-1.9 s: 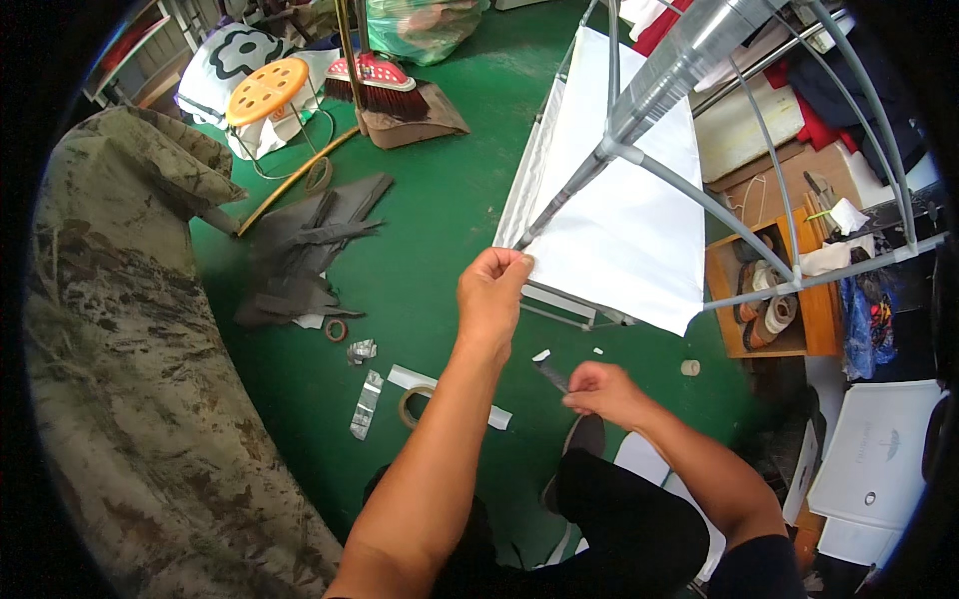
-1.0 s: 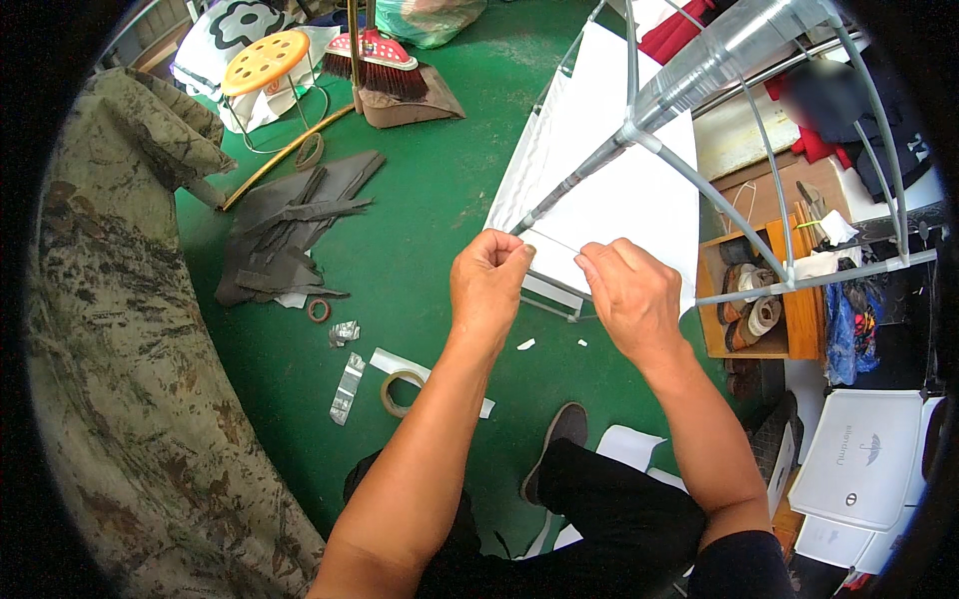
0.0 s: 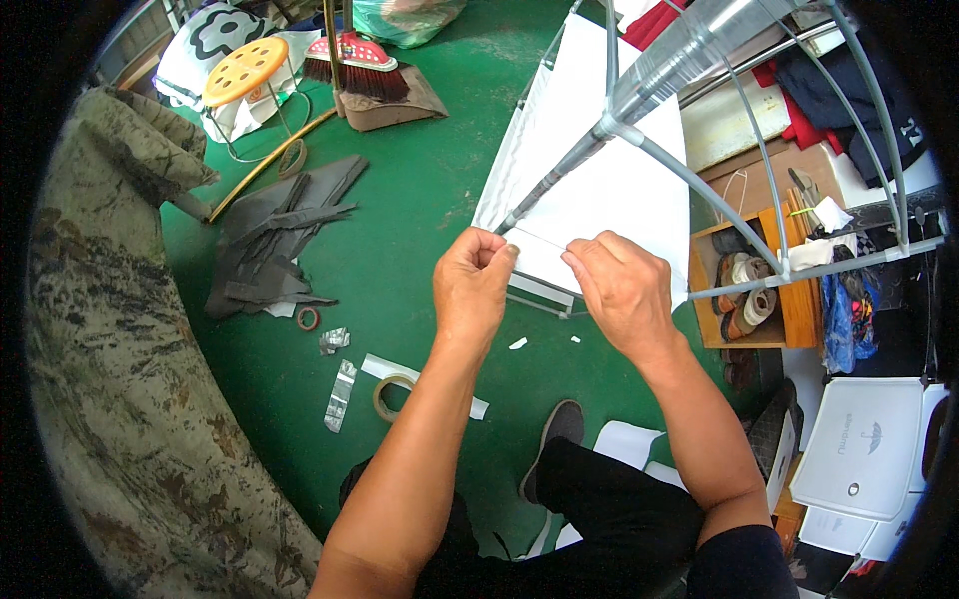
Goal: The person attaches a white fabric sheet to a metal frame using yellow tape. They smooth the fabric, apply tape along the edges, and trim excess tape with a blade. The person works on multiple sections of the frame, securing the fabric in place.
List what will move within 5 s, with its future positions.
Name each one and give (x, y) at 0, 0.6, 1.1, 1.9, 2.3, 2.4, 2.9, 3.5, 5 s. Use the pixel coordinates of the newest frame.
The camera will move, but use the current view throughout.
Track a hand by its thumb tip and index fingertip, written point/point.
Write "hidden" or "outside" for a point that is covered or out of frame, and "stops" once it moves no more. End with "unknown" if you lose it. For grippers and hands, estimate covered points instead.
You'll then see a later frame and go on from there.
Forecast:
thin dark blade: (544, 240) (539, 234) (549, 238) (601, 262) (625, 273) (632, 277) (656, 289) (653, 333) (556, 347)
white fabric sheet: (604, 180) (604, 180) (603, 178) (607, 183) (607, 182) (607, 183) (609, 183) (610, 184) (635, 137)
white fabric strip: hidden hidden hidden (566, 270) (574, 271) (575, 271) (582, 275) (533, 278) (417, 271)
left hand: (514, 248)/(508, 251) (513, 249)/(508, 253) (512, 249)/(508, 253) (514, 251)/(510, 256) (512, 250)/(508, 255) (511, 250)/(507, 255) (510, 251)/(507, 254) (477, 252)/(472, 251) (560, 243)/(560, 256)
right hand: (570, 261)/(581, 258) (565, 252)/(575, 250) (578, 255)/(585, 255) (625, 276)/(631, 275) (645, 286)/(653, 285) (650, 289)/(658, 288) (672, 304)/(680, 302) (672, 345)/(675, 341) (639, 277)/(622, 287)

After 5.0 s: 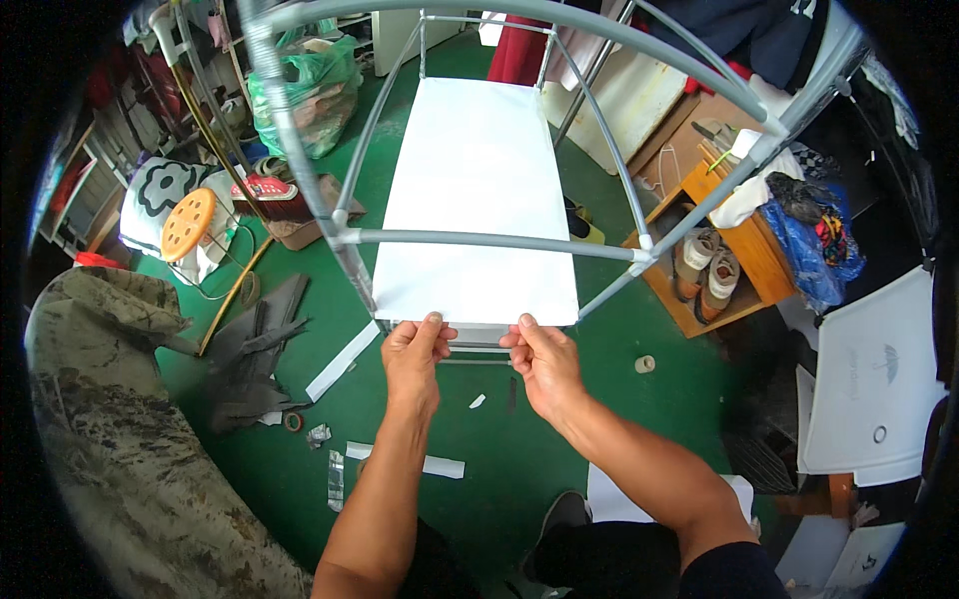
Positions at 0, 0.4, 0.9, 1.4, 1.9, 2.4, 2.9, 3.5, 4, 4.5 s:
white fabric sheet: (477, 187) (499, 195) (493, 203) (480, 249) stops
yellow tape roll: (375, 473) (375, 473) (375, 473) (375, 473) (375, 473) (377, 474) (446, 464) (453, 434) (455, 454) (469, 509)
left hand: (436, 315)/(441, 326) (429, 322)/(436, 330) (426, 318)/(432, 326) (437, 323)/(444, 332) (305, 456)/(299, 448) (364, 472)/(359, 460) (432, 461)/(441, 446) (443, 444)/(449, 422) (443, 466)/(447, 455) (458, 498)/(467, 488)
right hand: (526, 317)/(514, 332) (528, 323)/(512, 339) (522, 322)/(511, 336) (501, 377)/(500, 378) (515, 466)/(516, 457) (491, 483)/(488, 472) (461, 461)/(453, 439) (476, 447)/(474, 423) (480, 467)/(476, 453) (492, 498)/(479, 483)

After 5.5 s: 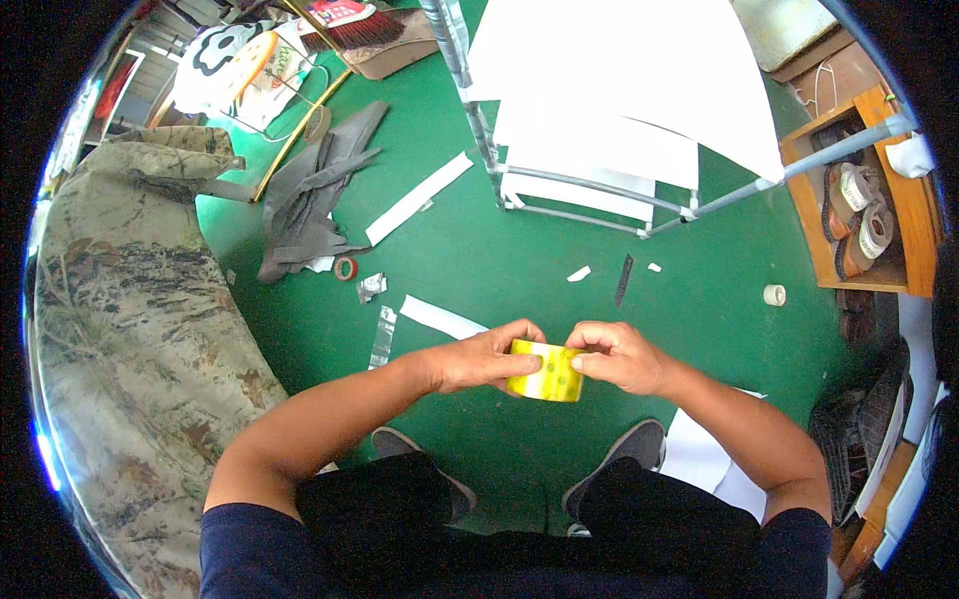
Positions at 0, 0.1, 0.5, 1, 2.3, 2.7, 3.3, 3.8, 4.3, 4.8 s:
white fabric strip: (418, 198) (418, 198) (418, 198) (433, 184) (466, 312) (465, 338) (478, 324) (435, 311) (400, 270) (400, 270)
small clear tape piece: (427, 205) (427, 205) (427, 205) hidden (514, 303) (518, 306) (528, 309) (577, 254) (526, 296) (506, 300)
left hand: (539, 359)/(542, 351) (535, 359)/(536, 341) (410, 244)/(404, 220) (411, 217)/(401, 209) (490, 323)/(504, 297) (503, 326)/(510, 303) (510, 333)/(518, 315) (439, 325)/(437, 312) (501, 303)/(513, 272) (489, 293)/(478, 293)
right hand: (575, 362)/(568, 359) (571, 361)/(568, 355) (565, 390)/(564, 386) (565, 379)/(560, 369) (513, 319)/(515, 288) (526, 319)/(528, 305) (532, 312)/(536, 316) (596, 240)/(584, 245) (530, 288)/(532, 298) (531, 303)/(541, 302)

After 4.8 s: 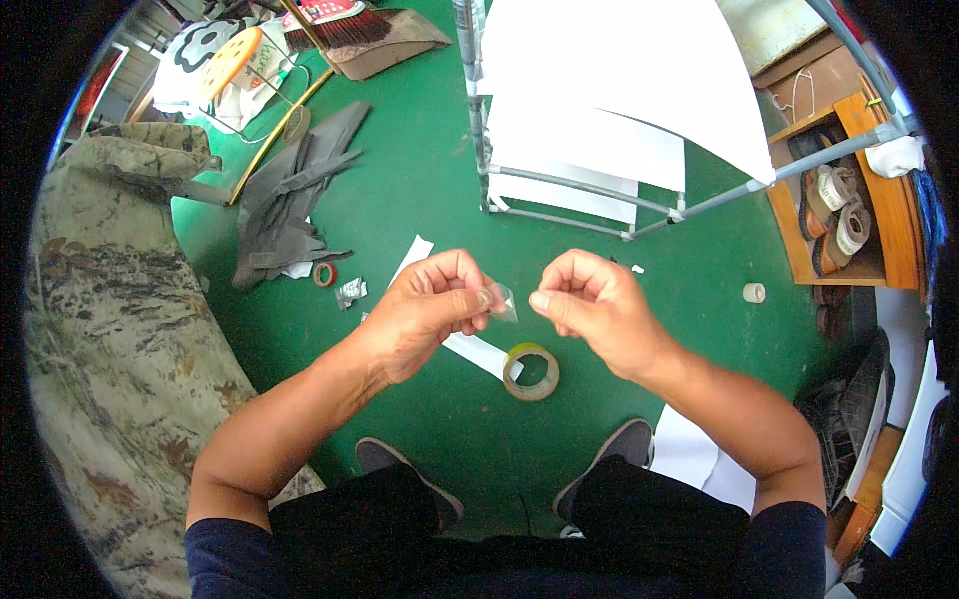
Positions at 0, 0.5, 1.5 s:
small clear tape piece: (502, 302) (506, 286) (543, 272)
right hand: (532, 304)/(541, 303) (531, 307)/(542, 307) (565, 270)/(562, 276)

